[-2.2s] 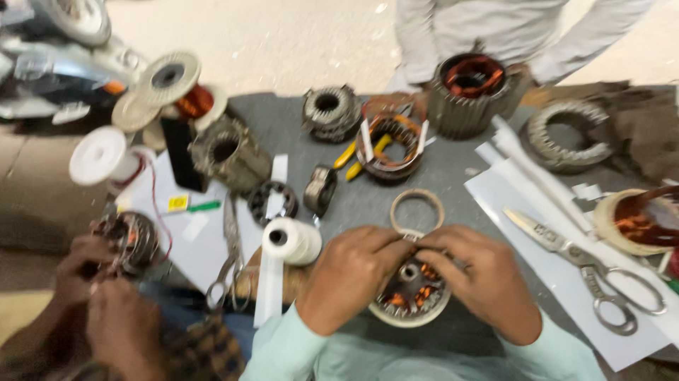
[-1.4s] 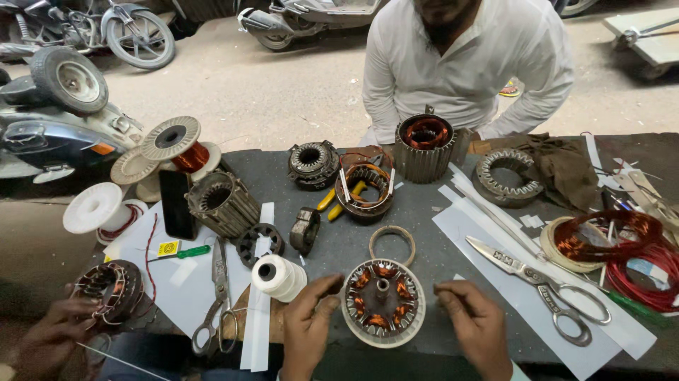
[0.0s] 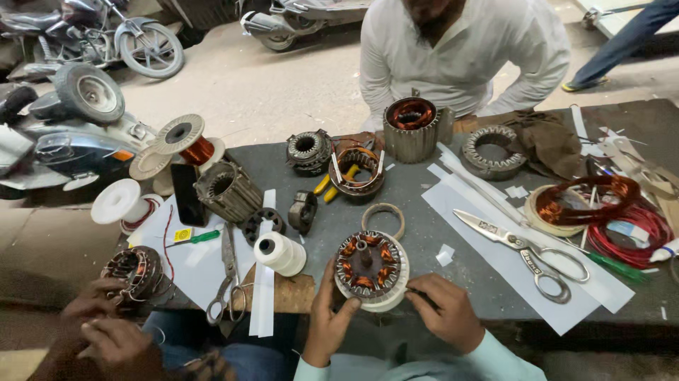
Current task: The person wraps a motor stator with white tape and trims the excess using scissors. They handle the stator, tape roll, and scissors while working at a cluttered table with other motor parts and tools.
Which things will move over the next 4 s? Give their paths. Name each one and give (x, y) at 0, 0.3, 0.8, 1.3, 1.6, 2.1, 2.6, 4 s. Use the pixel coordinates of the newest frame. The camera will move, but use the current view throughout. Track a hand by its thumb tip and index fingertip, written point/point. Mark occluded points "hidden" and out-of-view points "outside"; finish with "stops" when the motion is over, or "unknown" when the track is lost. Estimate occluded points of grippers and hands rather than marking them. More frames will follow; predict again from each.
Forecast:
roll of white masking tape: (383, 221) (383, 221) (394, 207) (458, 274) (496, 345) (457, 316) (444, 344) (437, 326)
left hand: (358, 296)/(334, 255) (363, 296)/(339, 250) (363, 297)/(335, 257) (412, 342)/(422, 325) (447, 366)/(442, 329) (402, 333)/(394, 309) (416, 349)/(435, 327) (400, 349)/(395, 322)
right hand: (411, 296)/(412, 286) (433, 262)/(429, 252) (401, 234)/(401, 222) (475, 306)/(471, 292) (544, 357)/(500, 354) (494, 330)/(460, 323) (452, 365)/(444, 356) (436, 370)/(432, 330)

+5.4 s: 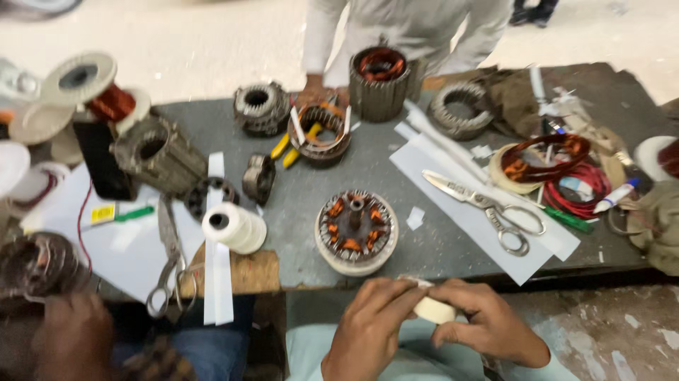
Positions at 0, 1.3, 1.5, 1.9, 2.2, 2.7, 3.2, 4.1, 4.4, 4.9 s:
roll of white masking tape: (430, 304) (443, 255) (450, 257) (455, 252) (476, 244) (466, 281) (466, 250) (465, 266) (463, 279) (455, 255)
left hand: (402, 309)/(423, 282) (432, 277)/(429, 242) (438, 276)/(440, 246) (442, 288)/(452, 254) (462, 283)/(440, 246) (425, 292)/(456, 260) (436, 271)/(437, 241) (450, 299)/(452, 280) (456, 325)/(455, 326) (395, 333)/(398, 326)
right hand: (433, 340)/(425, 293) (453, 302)/(450, 260) (453, 294)/(452, 261) (448, 291)/(454, 266) (466, 281)/(471, 255) (470, 308)/(464, 289) (450, 293)/(458, 265) (476, 292)/(472, 283) (478, 277)/(478, 271) (463, 273)/(460, 244)

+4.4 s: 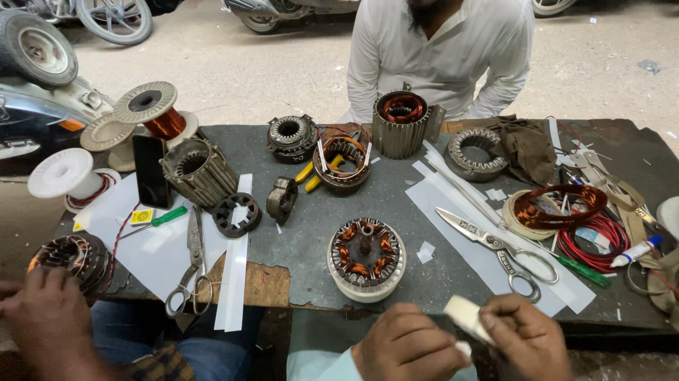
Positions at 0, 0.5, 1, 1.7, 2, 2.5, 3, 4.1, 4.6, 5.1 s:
roll of white masking tape: (471, 321) (465, 294) (466, 285) (443, 299) (445, 320) (474, 303) (486, 292) (468, 223) (463, 215) (501, 284)
left hand: (459, 355)/(458, 355) (400, 356)/(404, 350) (439, 376)/(423, 369) (425, 317)/(419, 275) (381, 305)/(356, 282) (326, 273)/(306, 259) (339, 267)/(321, 256) (370, 279)/(319, 249) (359, 287)/(334, 267) (335, 277)/(334, 269)
right hand: (487, 320)/(487, 314) (471, 313)/(470, 285) (475, 312)/(478, 274) (449, 335)/(449, 306) (464, 358)/(456, 341) (476, 341)/(475, 322) (473, 320)/(476, 303) (450, 247)/(457, 237) (444, 236)/(451, 229) (486, 318)/(483, 305)

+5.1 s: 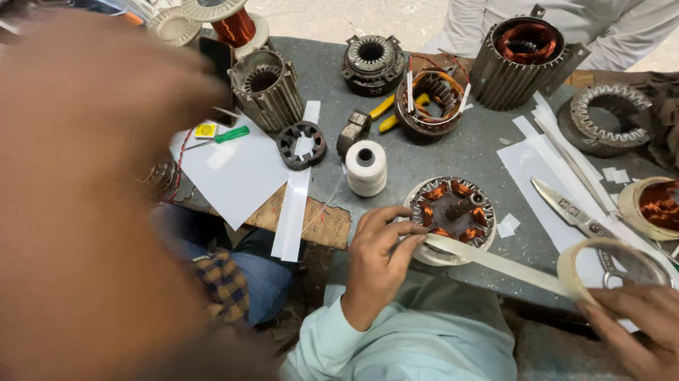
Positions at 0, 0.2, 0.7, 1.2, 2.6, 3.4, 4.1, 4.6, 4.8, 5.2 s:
copper-wound stator on white spool base: (452, 216) (450, 213) (449, 211) (448, 212) (445, 214) (441, 227) (443, 230) (438, 230) (434, 223) (447, 216)
roll of white masking tape: (613, 277) (595, 288) (613, 251) (603, 198) (559, 164) (540, 249) (576, 206) (560, 199) (544, 241) (553, 257)
left hand: (419, 237)/(419, 228) (423, 232)/(422, 224) (423, 236)/(419, 225) (457, 265)/(432, 239) (422, 257)/(391, 229) (439, 268)/(386, 197) (437, 266)/(392, 203) (414, 270)/(384, 235) (395, 234)/(389, 198) (410, 249)/(410, 238)
right hand: (580, 310)/(580, 295) (574, 324)/(582, 306) (572, 276)/(584, 263) (565, 222)/(580, 212) (523, 190)/(536, 182) (536, 296)/(532, 273) (534, 232)/(550, 225) (532, 231)/(544, 217) (527, 287)/(535, 266) (535, 304)/(538, 280)

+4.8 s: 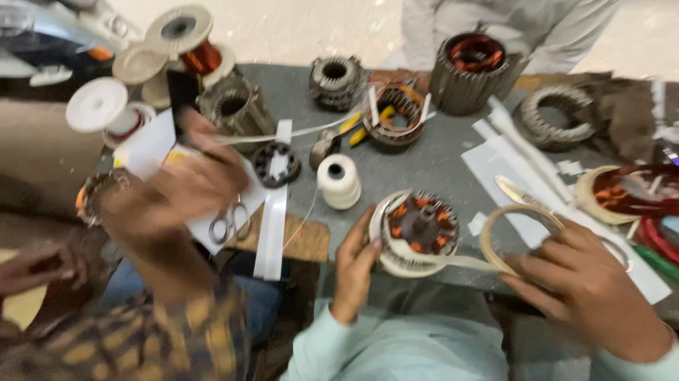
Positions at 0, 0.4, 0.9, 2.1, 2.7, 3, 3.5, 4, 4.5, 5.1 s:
copper-wound stator on white spool base: (419, 229) (428, 222) (424, 225) (421, 227) (423, 223) (414, 230) (422, 229) (419, 229) (411, 230) (452, 253)
roll of white masking tape: (522, 240) (533, 255) (537, 239) (515, 265) (519, 211) (505, 214) (496, 257) (516, 203) (499, 206) (504, 202)
left hand: (382, 242)/(375, 207) (395, 256)/(394, 245) (438, 285)/(436, 261) (412, 291)/(399, 261) (398, 265)/(400, 252) (372, 247)/(363, 217) (432, 302)/(424, 268) (423, 289)/(424, 270) (376, 252)/(366, 215) (469, 216)/(459, 214)
right hand: (509, 286)/(516, 265) (519, 302)/(521, 278) (530, 279)/(525, 261) (514, 312)/(512, 291) (507, 254)/(512, 238) (500, 261)/(499, 240) (508, 305)/(494, 277) (499, 243)/(499, 223) (483, 243)/(488, 224) (486, 238)/(494, 224)

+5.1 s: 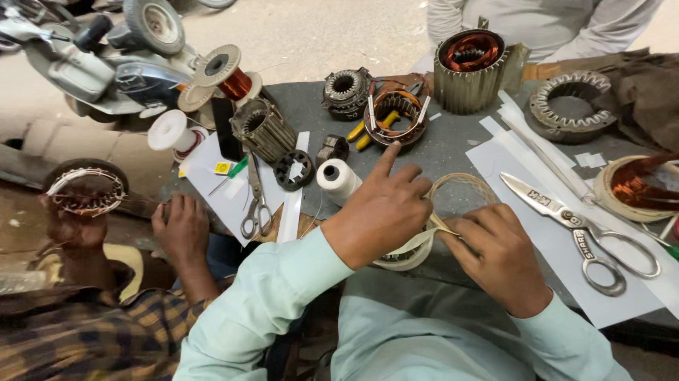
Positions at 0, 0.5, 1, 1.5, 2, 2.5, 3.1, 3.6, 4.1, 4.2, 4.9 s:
copper-wound stator on white spool base: (407, 250) (420, 252) (422, 253) (425, 244) (424, 234) (425, 243) (396, 228) (392, 234) (393, 225) stops
roll of white masking tape: (460, 202) (451, 195) (449, 196) (448, 194) (449, 197) (478, 196) (473, 200) stops
left hand: (418, 216)/(412, 215) (409, 238)/(407, 233) (430, 240)/(408, 229) (422, 231)/(415, 229) (420, 236)/(414, 236) (416, 235)/(411, 234) (385, 259)/(379, 242) (366, 256)/(355, 223) (403, 263)/(387, 250) (402, 259)/(388, 249) (398, 267)/(395, 245)
right hand: (445, 237)/(450, 223) (438, 231)/(442, 219) (435, 230)/(441, 220) (434, 232)/(435, 218) (432, 227)/(439, 224) (465, 212)/(467, 191) (439, 223)/(437, 217) (425, 244)/(426, 237) (428, 239)/(434, 231) (428, 242)/(429, 234) (423, 253)/(411, 237)

